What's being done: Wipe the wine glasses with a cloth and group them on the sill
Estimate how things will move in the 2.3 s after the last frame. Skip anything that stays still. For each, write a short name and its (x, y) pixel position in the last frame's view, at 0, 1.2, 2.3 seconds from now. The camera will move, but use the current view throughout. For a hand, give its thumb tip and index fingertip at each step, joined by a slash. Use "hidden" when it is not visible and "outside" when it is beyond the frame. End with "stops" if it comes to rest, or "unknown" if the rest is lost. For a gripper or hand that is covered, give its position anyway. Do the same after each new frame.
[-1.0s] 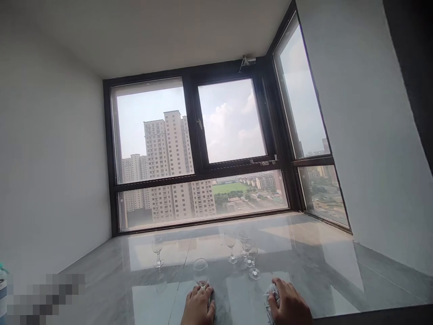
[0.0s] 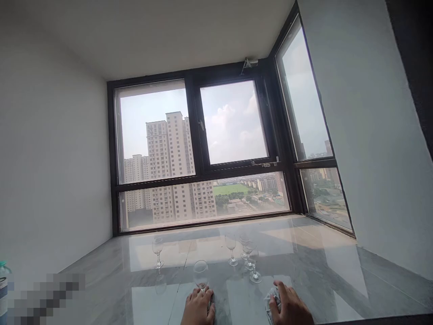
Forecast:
clear wine glass: (201, 274) (209, 269) (233, 250)
left hand: (211, 306)/(213, 293) (220, 297)/(219, 288) (245, 268)/(240, 263)

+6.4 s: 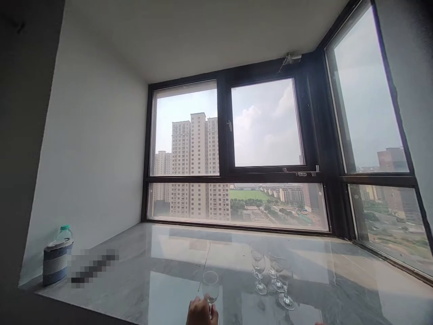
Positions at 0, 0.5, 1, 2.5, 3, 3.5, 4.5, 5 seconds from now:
crumpled grey-white cloth: hidden hidden outside (206, 270) hidden hidden hidden (201, 276)

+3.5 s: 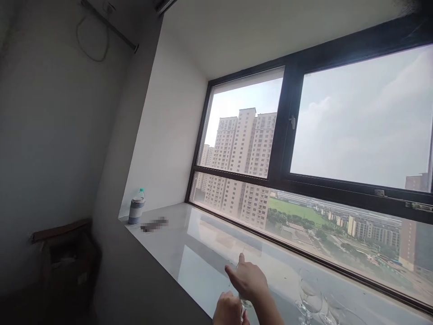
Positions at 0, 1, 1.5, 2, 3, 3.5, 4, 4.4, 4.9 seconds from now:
clear wine glass: (237, 292) (237, 293) (237, 293) (236, 286) (227, 276) (234, 282) (256, 296) (276, 308) (310, 312)
crumpled grey-white cloth: hidden hidden (237, 272) (242, 270) outside outside outside outside outside
right hand: (231, 265)/(241, 255) (225, 264)/(240, 256) (235, 266)/(235, 265) (251, 260)/(248, 253) (275, 320)/(277, 308) outside outside outside outside

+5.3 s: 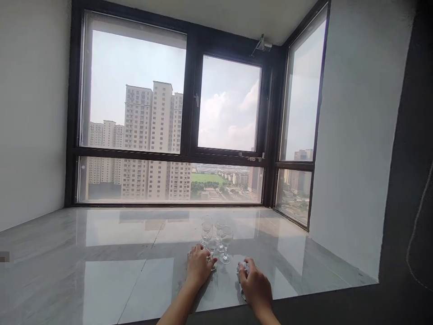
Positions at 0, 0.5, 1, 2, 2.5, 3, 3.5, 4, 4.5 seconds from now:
clear wine glass: (207, 246) (208, 243) (207, 241) (156, 239) (137, 239) (118, 239) (108, 243) stops
clear wine glass: (207, 237) (209, 236) (208, 234) (157, 232) (140, 231) (122, 231) (119, 234) stops
left hand: (214, 259)/(210, 258) (213, 257)/(213, 256) (213, 256)/(211, 256) (163, 257)/(162, 256) unknown

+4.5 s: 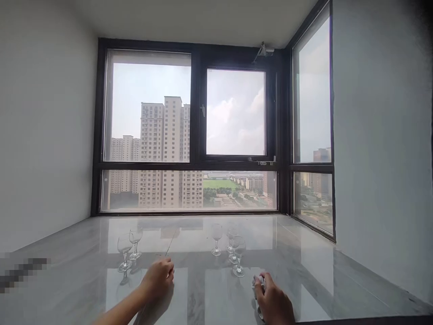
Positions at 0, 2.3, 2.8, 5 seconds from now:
clear wine glass: (216, 239) (171, 261) (159, 265) hidden
left hand: (171, 270)/(170, 277) (179, 294)/(177, 293) (168, 294)/(167, 289) unknown

